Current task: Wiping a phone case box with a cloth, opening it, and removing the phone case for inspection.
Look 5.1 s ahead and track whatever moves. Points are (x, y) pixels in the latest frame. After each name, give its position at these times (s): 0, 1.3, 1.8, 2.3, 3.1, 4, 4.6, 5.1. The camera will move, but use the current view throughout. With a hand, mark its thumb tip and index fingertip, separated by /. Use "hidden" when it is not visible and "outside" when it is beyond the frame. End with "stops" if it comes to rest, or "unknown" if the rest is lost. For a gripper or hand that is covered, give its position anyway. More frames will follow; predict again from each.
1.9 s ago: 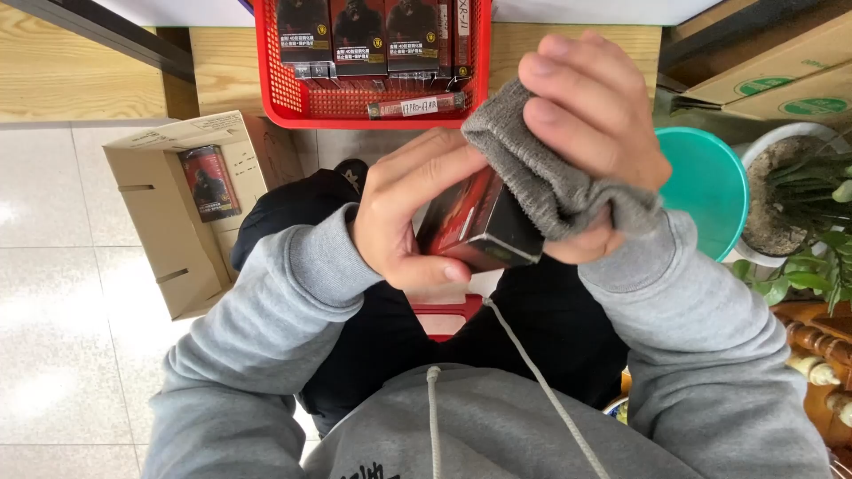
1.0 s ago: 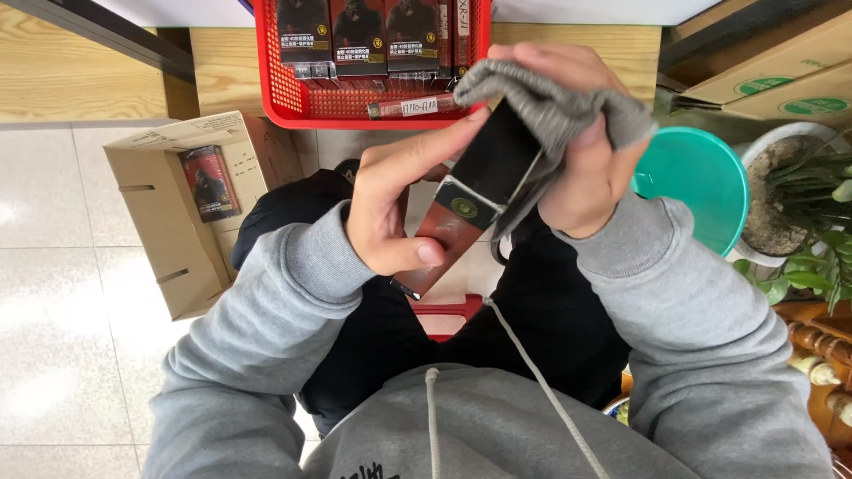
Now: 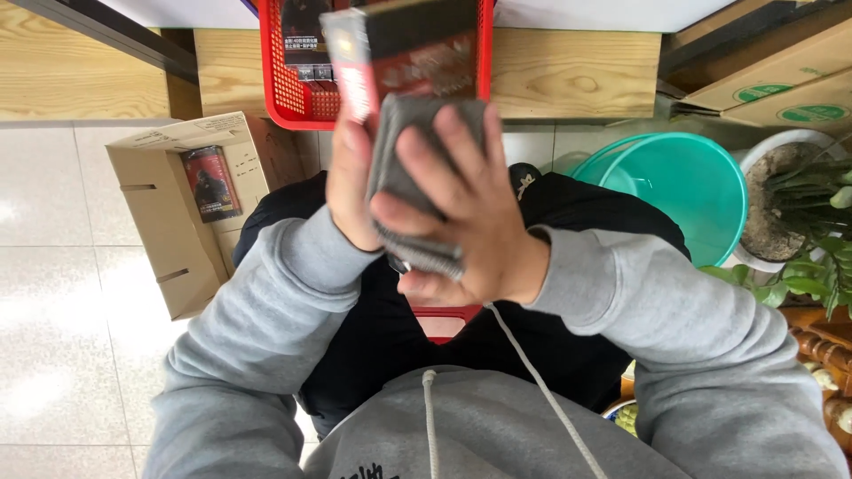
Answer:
red and black phone case box: (406, 80) (345, 88) (394, 116) (391, 66) (439, 127) (450, 141) (368, 81) (350, 73)
gray cloth: (419, 173) (396, 209) (538, 96) (415, 164) (499, 105) (518, 106) (438, 140) (427, 153)
left hand: (344, 124)/(397, 79) (252, 64)/(307, 12) (344, 76)/(343, 18) (355, 58)/(360, 25) (461, 131)/(404, 41) (485, 164)/(399, 56) (393, 85)/(299, 21) (372, 79)/(274, 15)
right hand: (413, 293)/(377, 206) (402, 286)/(355, 232) (587, 115)/(547, 38) (430, 288)/(393, 190) (472, 192)/(492, 71) (492, 170)/(527, 44) (428, 226)/(420, 137) (424, 235)/(410, 147)

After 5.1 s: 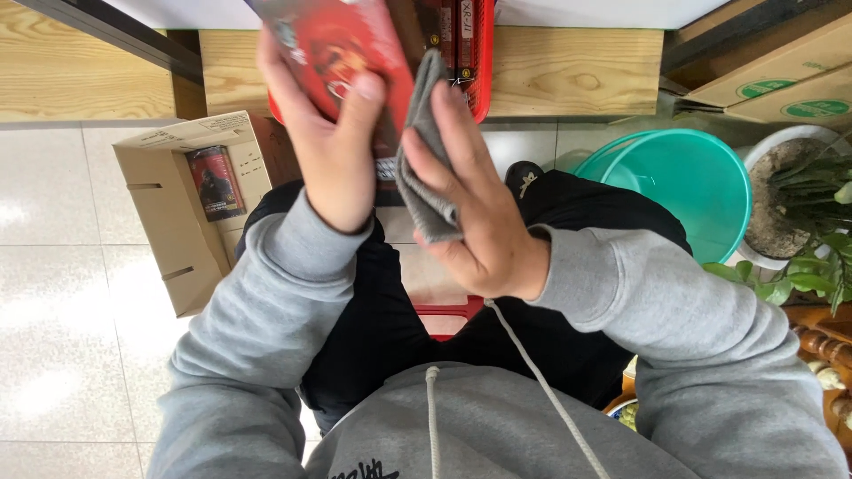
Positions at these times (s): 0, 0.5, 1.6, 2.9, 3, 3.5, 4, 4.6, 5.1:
red and black phone case box: (349, 69) (466, 153) (313, 68) (424, 81) (405, 124) (419, 133) (439, 195) (419, 126) (434, 93)
gray cloth: (423, 146) (542, 73) (424, 138) (420, 170) (390, 236) (401, 230) (477, 91) (400, 235) (414, 178)
left hand: (371, 74)/(275, 12) (499, 180)/(420, 68) (235, 50)/(259, 9) (431, 117)/(380, 17) (360, 81)/(357, 9) (380, 85)/(398, 26) (434, 127)/(457, 66) (381, 79)/(397, 31) (399, 99)/(409, 37)
right hand: (421, 228)/(406, 141) (552, 140)/(574, 8) (441, 213)/(417, 132) (415, 297)/(369, 203) (373, 303)/(349, 256) (416, 323)/(357, 261) (493, 156)/(462, 80) (425, 335)/(366, 255) (428, 250)/(377, 188)

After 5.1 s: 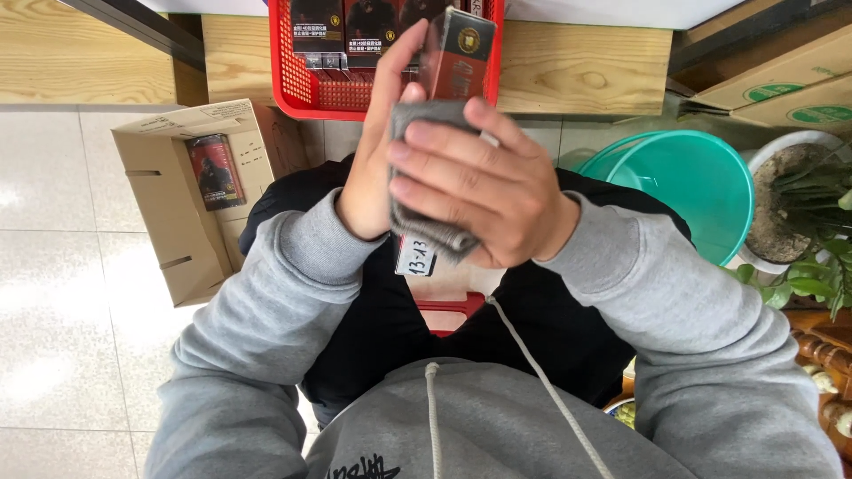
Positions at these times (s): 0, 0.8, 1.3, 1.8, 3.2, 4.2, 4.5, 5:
red and black phone case box: (450, 87) (444, 68) (405, 119) (428, 218) (429, 248) (394, 87) (355, 86) (444, 242)
gray cloth: (429, 173) (429, 158) (400, 236) (466, 119) (449, 95) (403, 179) (390, 198) (460, 96)
left hand: (415, 91)/(425, 28) (403, 91)/(422, 30) (370, 63)/(400, 26) (427, 113)/(459, 51) (389, 108)/(460, 77) (295, 57)/(435, 36) (247, 35)/(384, 1) (397, 115)/(460, 88)
right hand: (441, 246)/(389, 182) (422, 249)/(385, 185) (407, 294)/(359, 261) (465, 195)/(433, 123) (422, 219)/(393, 132) (387, 299)/(340, 237) (399, 330)/(337, 249) (431, 190)/(425, 91)

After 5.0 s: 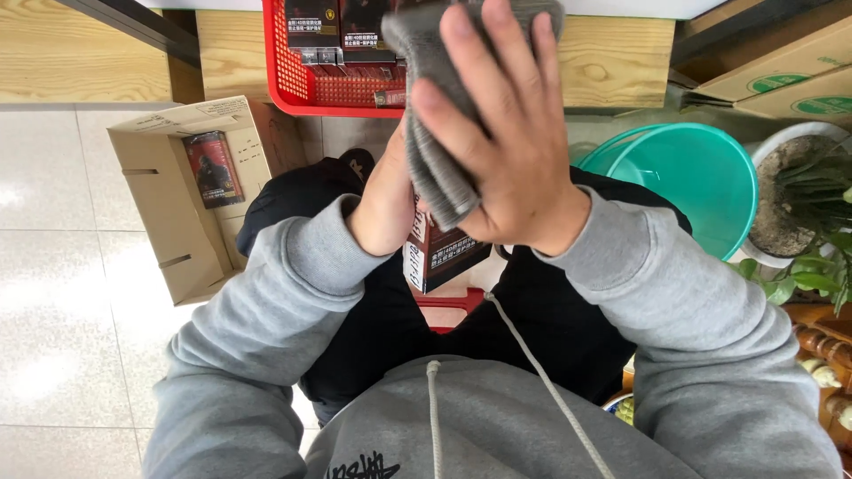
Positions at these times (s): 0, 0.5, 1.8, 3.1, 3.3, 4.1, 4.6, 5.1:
red and black phone case box: (439, 242) (403, 214) (450, 213) (439, 239) (422, 239) outside (469, 156) (443, 134)
gray cloth: (453, 93) (439, 88) (454, 86) (448, 82) (462, 89) (440, 121) outside outside
left hand: (390, 113)/(455, 85) (351, 84)/(431, 40) (424, 126)/(456, 73) (378, 103)/(431, 83) (392, 100)/(434, 80) outside outside outside
right hand: (424, 190)/(417, 89) (413, 227)/(396, 128) (457, 146)/(453, 40) (438, 183)/(415, 83) (422, 217)/(402, 115) (403, 230)/(367, 153) (461, 81)/outside (455, 125)/outside

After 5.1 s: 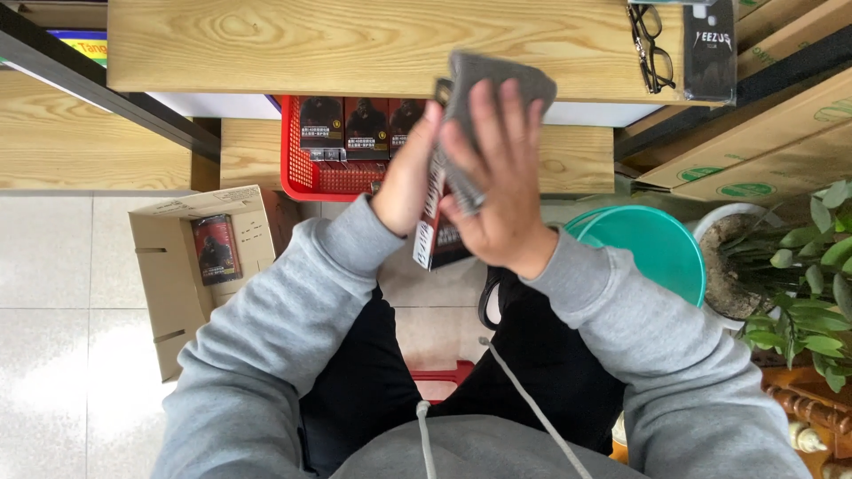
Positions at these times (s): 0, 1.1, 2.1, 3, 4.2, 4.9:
red and black phone case box: (434, 213) (401, 105) (452, 152) (452, 163) (435, 151) (471, 183)
gray cloth: (490, 113) (497, 186) (531, 156) (515, 187) (506, 189) (532, 151)
left hand: (432, 102)/(478, 79) (388, 133)/(383, 87) (494, 227)/(496, 126) (490, 219)/(471, 88) (481, 205)/(449, 76) (504, 247)/(504, 123)
right hand: (444, 206)/(452, 125) (552, 141)/(474, 105) (555, 117)/(485, 97) (528, 126)/(481, 134) (522, 130)/(460, 136) (567, 102)/(491, 120)

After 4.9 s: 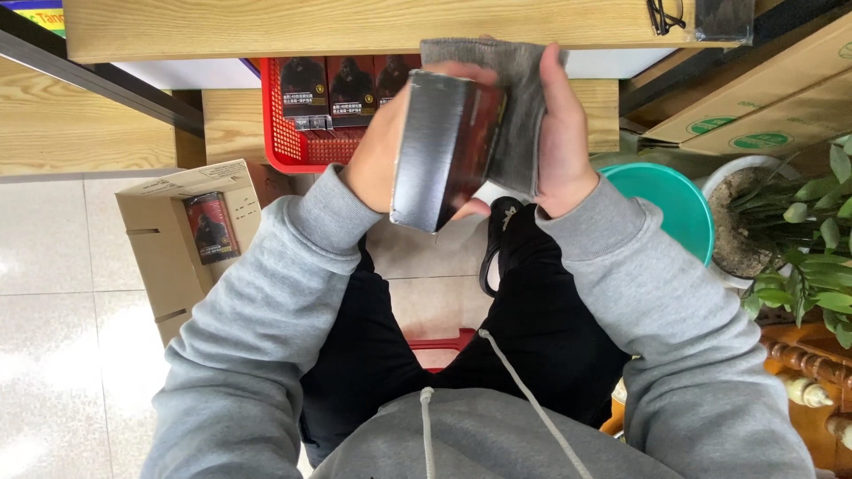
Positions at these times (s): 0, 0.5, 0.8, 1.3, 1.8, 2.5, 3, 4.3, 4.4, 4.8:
red and black phone case box: (446, 146) (398, 104) (375, 83) (337, 47) (377, 76) (444, 131) (457, 84) (441, 94) stops
gray cloth: (513, 106) (484, 147) (473, 145) (488, 113) (487, 102) (490, 100) (527, 73) (569, 24) (567, 22) (566, 18)
left hand: (485, 215)/(478, 75) (454, 162)/(406, 15) (457, 127)/(394, 44) (307, 24)/(357, 10) (339, 58)/(391, 28) (452, 173)/(460, 62) (451, 158)/(450, 34) (454, 149)/(442, 45) (456, 151)/(445, 46) (450, 151)/(444, 53)
right hand: (550, 47)/(466, 73) (507, 79)/(444, 79) (496, 76)/(423, 115) (515, 137)/(455, 64) (499, 106)/(511, 31) (534, 190)/(490, 92) (571, 13)/(531, 33) (538, 29)/outside (535, 31)/outside (528, 21)/outside

